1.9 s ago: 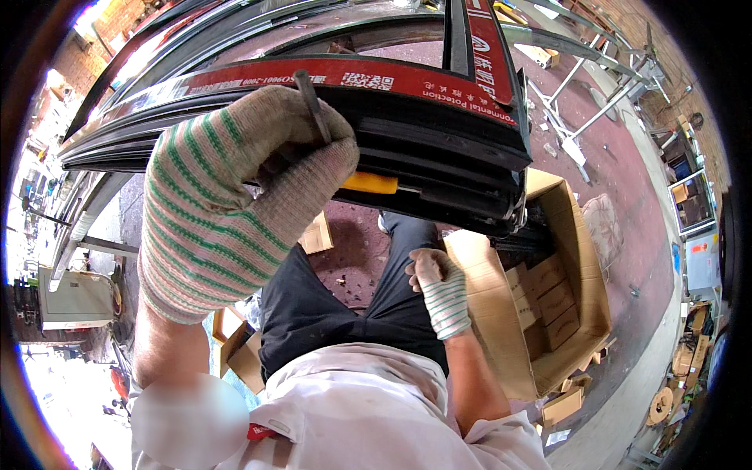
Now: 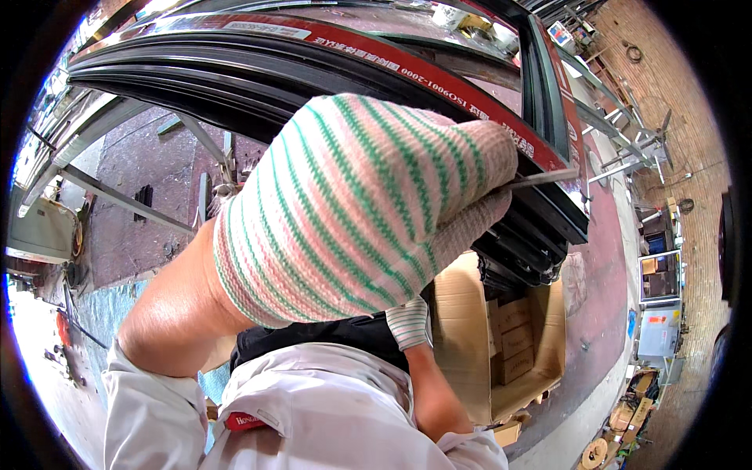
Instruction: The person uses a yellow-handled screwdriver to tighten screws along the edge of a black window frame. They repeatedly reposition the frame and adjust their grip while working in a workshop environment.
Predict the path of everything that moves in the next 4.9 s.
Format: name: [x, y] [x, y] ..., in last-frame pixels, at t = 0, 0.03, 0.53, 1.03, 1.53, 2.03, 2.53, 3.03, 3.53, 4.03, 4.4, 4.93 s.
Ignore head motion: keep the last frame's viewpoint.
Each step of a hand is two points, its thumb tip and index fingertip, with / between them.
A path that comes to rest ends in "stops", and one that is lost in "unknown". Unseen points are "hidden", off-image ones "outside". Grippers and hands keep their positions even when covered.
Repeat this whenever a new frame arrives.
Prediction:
yellow-handled hex key: [523, 181] [521, 184] [521, 205] [487, 266] [458, 210] [457, 201] [482, 212] [462, 213] [459, 212] [435, 204] [418, 196] [431, 203]
left hand: [492, 202]/[485, 181] [488, 202]/[482, 181] [477, 218]/[484, 195] [440, 245]/[474, 217] [438, 255]/[462, 228] [432, 244]/[470, 221] [417, 366]/[435, 212] [351, 318]/[417, 197] [345, 314]/[413, 203] [389, 330]/[397, 223] [381, 303]/[400, 232] [413, 260]/[407, 201]

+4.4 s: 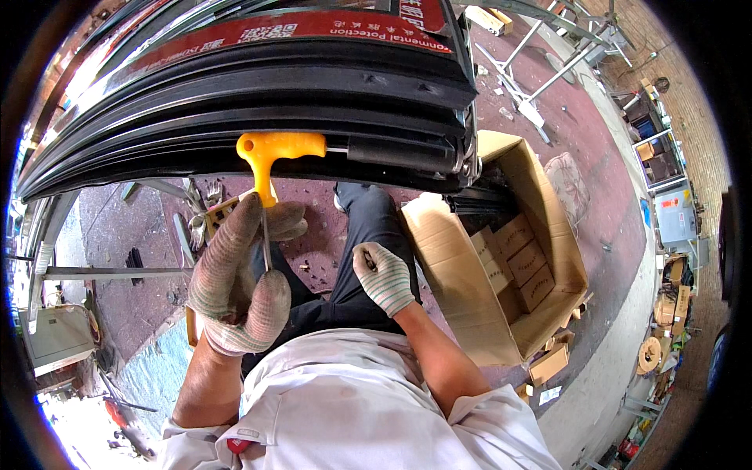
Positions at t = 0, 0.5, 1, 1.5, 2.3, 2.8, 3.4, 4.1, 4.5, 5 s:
yellow-handled hex key: [261, 156] [264, 158] [266, 156] [271, 158] [268, 161] [271, 163] [271, 167] [266, 161] [257, 169] [285, 158]
left hand: [277, 282]/[252, 202] [259, 227]/[247, 168] [261, 201]/[253, 188] [268, 195]/[283, 202] [258, 188]/[278, 210] [271, 195]/[295, 215] [271, 193]/[293, 227] [265, 189]/[298, 221] [245, 207]/[221, 169] [283, 226]/[268, 170]
right hand: [357, 256]/[360, 254] [358, 257]/[359, 253] [358, 256]/[359, 252] [359, 254]/[359, 252] [361, 254]/[361, 252] [359, 254]/[361, 251] [354, 259]/[354, 255] [263, 312]/[258, 278] [290, 287]/[258, 270] [272, 290]/[251, 265]

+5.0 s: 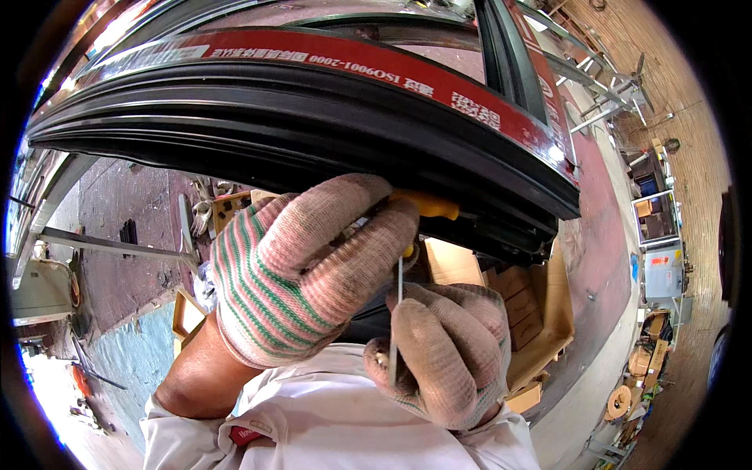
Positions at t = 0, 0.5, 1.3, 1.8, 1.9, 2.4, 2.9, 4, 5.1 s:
yellow-handled hex key: [416, 211] [408, 213] [381, 205] [390, 208] [387, 208] [377, 209] [384, 211] [376, 205] [389, 207]
folding metal window hinge: [544, 250] [544, 250] [532, 196] [589, 211] [577, 208] [613, 233] [612, 265] [565, 231] [545, 237]
left hand: [380, 266]/[403, 221] [381, 248]/[405, 207] [351, 221]/[368, 190] [362, 220]/[386, 187] [369, 222]/[383, 192] [358, 219]/[373, 191] [377, 224]/[389, 192] [356, 217]/[379, 198] [376, 219]/[388, 184]
right hand: [372, 328]/[396, 316] [486, 330]/[495, 299] [555, 100]/[541, 108] [614, 107]/[596, 109] [602, 94]/[585, 100] [636, 119]/[611, 112] [691, 285]/[678, 228] [553, 102]/[540, 99] [548, 108]/[535, 95]

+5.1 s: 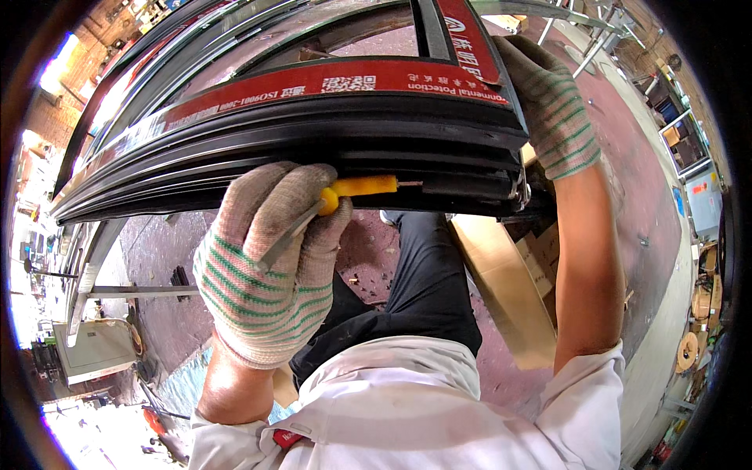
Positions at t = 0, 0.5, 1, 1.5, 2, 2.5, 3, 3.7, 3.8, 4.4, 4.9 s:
yellow-handled hex key: [337, 192] [350, 188] [363, 175] [359, 154] [365, 118] [372, 59] [365, 124] [379, 188] [375, 185] [346, 194] [342, 192]
left hand: [333, 205]/[324, 172] [343, 202]/[332, 167] [345, 182]/[335, 139] [357, 163]/[336, 137] [367, 146]/[338, 128] [376, 116]/[359, 73] [367, 137]/[374, 98] [345, 220]/[346, 183] [341, 238]/[344, 203] [353, 332]/[363, 283] [358, 288]/[325, 205]

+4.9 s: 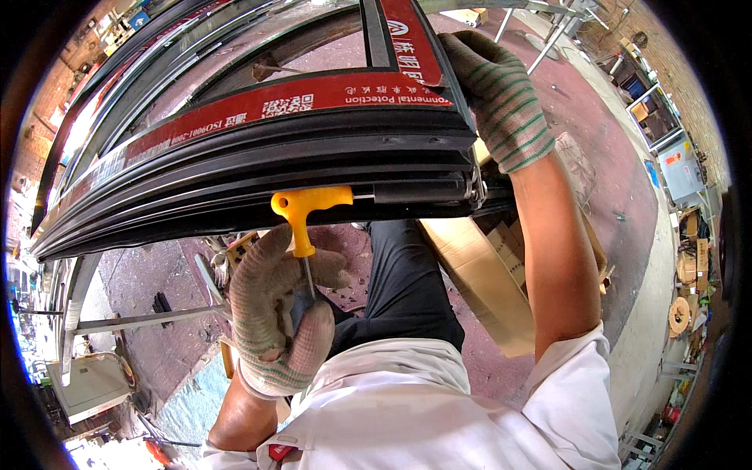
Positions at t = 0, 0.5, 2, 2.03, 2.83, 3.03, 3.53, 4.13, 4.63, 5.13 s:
left hand: [325, 304]/[281, 228] [320, 276]/[302, 232] [275, 230]/[323, 248] [271, 229]/[322, 245] [254, 229]/[293, 221] [243, 233]/[304, 207] [247, 223]/[302, 248] [293, 203]/[306, 288] [294, 203]/[315, 276] [294, 204]/[306, 286]
right hand: [445, 40]/[433, 42] [442, 41]/[430, 44] [456, 44]/[447, 41] [456, 44]/[447, 41] [452, 45]/[441, 43] [445, 45]/[435, 44] [453, 37]/[443, 45] [473, 44]/[466, 36] unknown

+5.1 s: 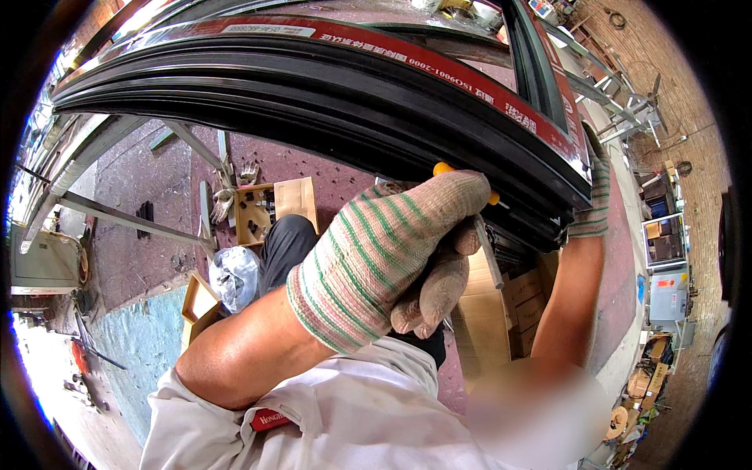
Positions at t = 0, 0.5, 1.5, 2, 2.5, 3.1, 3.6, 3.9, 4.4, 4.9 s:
yellow-handled hex key: [482, 192] [482, 189] [426, 173] [447, 184] [474, 184] [487, 190] [495, 177] [492, 180] [490, 170] [480, 195]
left hand: [473, 182]/[464, 252] [470, 175]/[470, 253] [407, 208]/[403, 169] [434, 213]/[442, 163] [463, 200]/[470, 168] [474, 201]/[477, 172] [477, 191]/[473, 166] [472, 192]/[475, 172] [482, 177]/[495, 153] [479, 160]/[475, 141]

